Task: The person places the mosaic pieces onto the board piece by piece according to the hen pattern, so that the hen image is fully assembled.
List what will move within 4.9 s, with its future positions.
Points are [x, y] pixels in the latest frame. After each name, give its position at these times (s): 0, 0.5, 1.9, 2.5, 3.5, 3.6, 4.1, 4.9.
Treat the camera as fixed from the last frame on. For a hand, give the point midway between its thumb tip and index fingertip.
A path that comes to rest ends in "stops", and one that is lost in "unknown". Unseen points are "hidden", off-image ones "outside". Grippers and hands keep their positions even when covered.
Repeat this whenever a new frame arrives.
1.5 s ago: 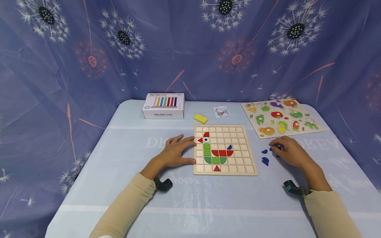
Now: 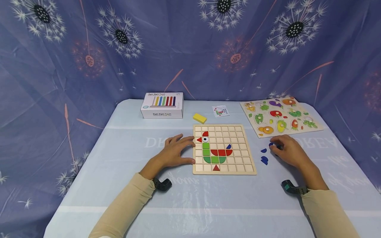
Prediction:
blue half-round mosaic piece: [271, 145] [273, 146] [274, 145] [272, 144] [245, 140] [241, 140] [236, 139] [234, 140]
right hand: [274, 146] [275, 147] [275, 148] [274, 146] [245, 142] [242, 142] [237, 140] [237, 141]

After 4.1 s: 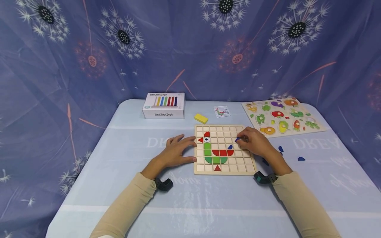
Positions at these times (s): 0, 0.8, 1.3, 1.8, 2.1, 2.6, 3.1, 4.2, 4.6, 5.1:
blue half-round mosaic piece: [301, 159] [301, 159] [301, 159] [301, 159] [301, 159] hidden hidden [291, 153] stops
right hand: [239, 141] [238, 141] [237, 142] [238, 141] [238, 141] [258, 144] [289, 157] [294, 156] stops

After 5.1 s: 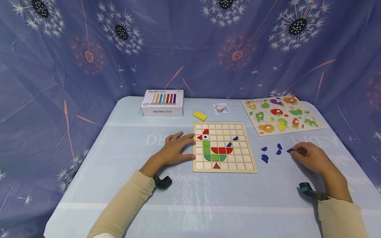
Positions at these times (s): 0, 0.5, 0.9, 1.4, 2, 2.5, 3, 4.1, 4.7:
blue half-round mosaic piece: [290, 150] [290, 150] [290, 147] [281, 144] [249, 138] [240, 142] [236, 144] stops
right hand: [295, 154] [291, 153] [291, 150] [283, 146] [249, 141] [240, 145] [239, 147] [238, 146] [250, 144]

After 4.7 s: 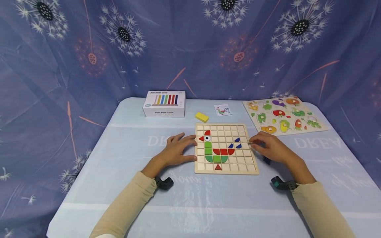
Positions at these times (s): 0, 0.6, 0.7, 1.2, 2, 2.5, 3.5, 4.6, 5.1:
right hand: [252, 145] [276, 149] [279, 149] [288, 150] [289, 150] [291, 153] [290, 155] [290, 155] [283, 152]

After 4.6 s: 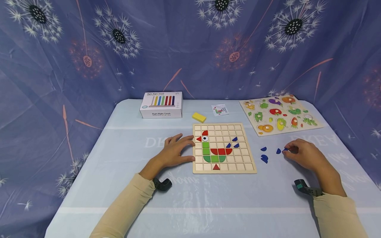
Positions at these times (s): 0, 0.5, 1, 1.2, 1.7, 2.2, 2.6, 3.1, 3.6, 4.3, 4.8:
blue half-round mosaic piece: [286, 149] [278, 147] [260, 146] [251, 146] [240, 149] [238, 152] stops
right hand: [287, 153] [280, 150] [262, 149] [253, 149] [242, 152] [240, 153] [239, 156] [239, 156] [242, 152] [270, 151] [271, 152]

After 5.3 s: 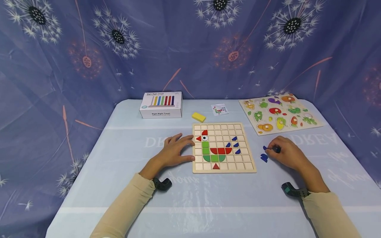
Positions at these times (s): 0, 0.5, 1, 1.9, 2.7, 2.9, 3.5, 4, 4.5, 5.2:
blue half-round mosaic piece: [265, 148] [265, 148] [267, 149] [266, 150] [270, 150] [270, 150] [269, 149] [266, 148] [253, 140] [242, 137]
right hand: [270, 152] [267, 150] [269, 151] [270, 155] [270, 153] [271, 153] [271, 152] [268, 151] [254, 143] [243, 138]

